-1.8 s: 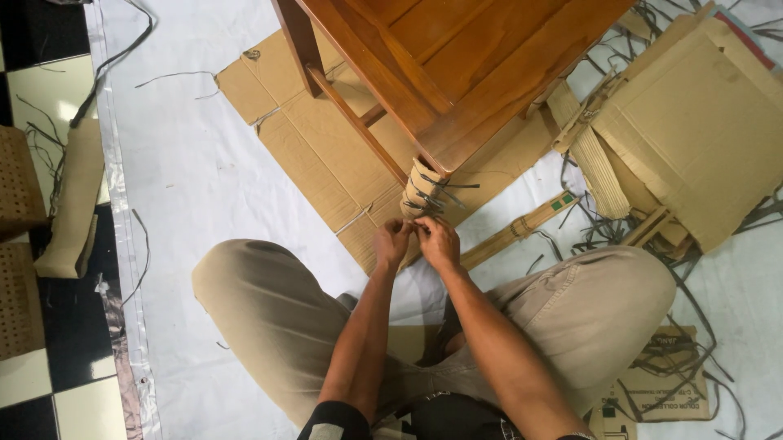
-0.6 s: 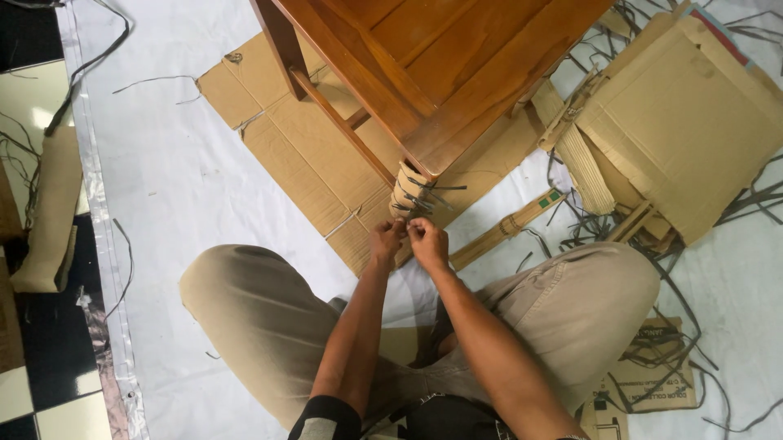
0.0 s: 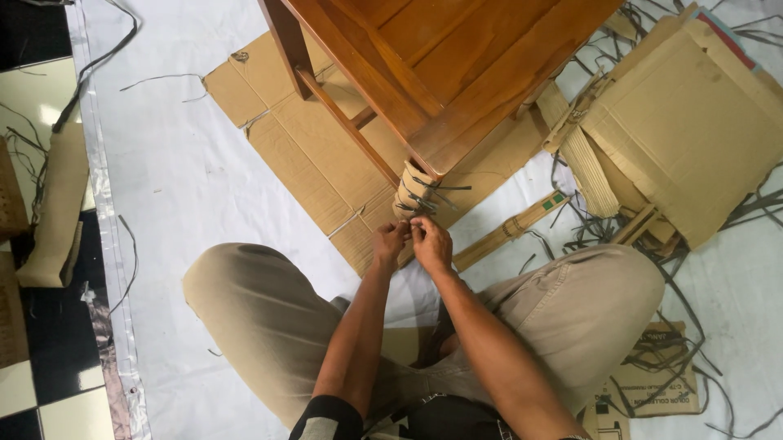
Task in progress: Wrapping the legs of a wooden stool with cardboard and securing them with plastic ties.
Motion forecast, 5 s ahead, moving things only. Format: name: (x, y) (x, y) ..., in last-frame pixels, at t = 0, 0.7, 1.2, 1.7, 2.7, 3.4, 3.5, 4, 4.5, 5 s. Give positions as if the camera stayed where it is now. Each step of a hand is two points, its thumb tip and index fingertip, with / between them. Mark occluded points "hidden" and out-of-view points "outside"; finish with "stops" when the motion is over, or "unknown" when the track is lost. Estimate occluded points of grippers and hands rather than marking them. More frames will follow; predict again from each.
left hand: (405, 221)/(407, 226) (407, 228)/(407, 221) (406, 228)/(405, 224) (401, 224)/(400, 223) (397, 225)/(396, 222) (397, 224)/(395, 223) (396, 225)/(395, 223) (394, 226)/(394, 222) (393, 228)/(394, 223) (385, 199)/(385, 194)
right hand: (414, 228)/(412, 223) (413, 229)/(411, 225) (414, 229)/(411, 223) (420, 220)/(425, 215) (423, 219)/(430, 213) (425, 219)/(433, 212) (426, 220)/(433, 212) (433, 219)/(437, 210) (445, 212)/(445, 213) (481, 182)/(477, 178)

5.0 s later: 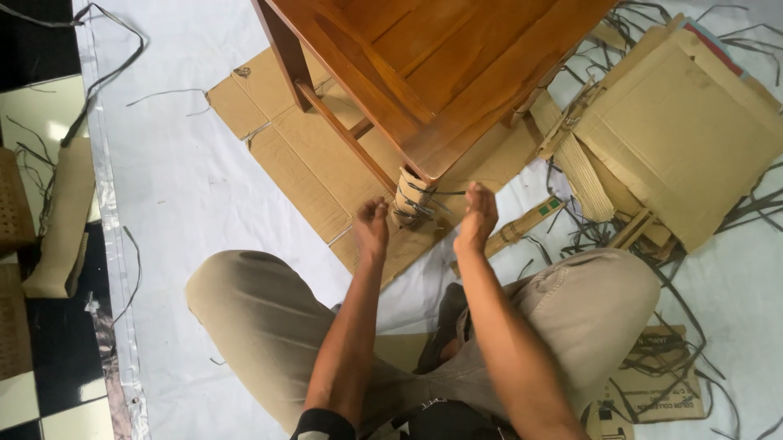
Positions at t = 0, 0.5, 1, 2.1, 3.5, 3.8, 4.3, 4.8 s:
wooden chair: (433, 57) (433, 57) (442, 25) (439, 7) (326, 24) (346, 16) (389, 22) (400, 13)
large flattened cardboard sheet: (340, 175) (340, 175) (340, 175) (340, 175) (327, 193) (342, 194) (381, 200) (381, 177)
left hand: (383, 205)/(383, 199) (314, 79)/(308, 72) (330, 30)/(311, 22) outside (244, 77)/(250, 75) (272, 90)/(270, 92) (335, 111)/(323, 117) (413, 159)/(412, 170)
right hand: (477, 187)/(474, 183) (527, 104)/(556, 84) (493, 100)/(548, 71) (507, 87)/(552, 52) (494, 58)/(510, 16) (510, 36)/outside (550, 24)/outside (561, 134)/(557, 137)

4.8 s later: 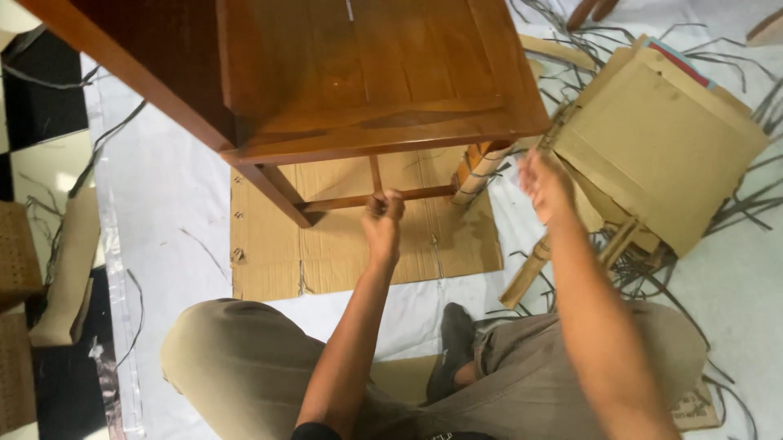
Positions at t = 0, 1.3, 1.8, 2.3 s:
narrow folded cardboard strip: (537, 257) (488, 209) (404, 212) (387, 194)
left hand: (395, 189)/(395, 199) (441, 242)/(446, 233) (358, 204)/(364, 210) (341, 188)/(347, 194)
right hand: (536, 153)/(533, 156) (460, 238)/(458, 226) (440, 233)/(440, 223) (411, 227)/(417, 211)

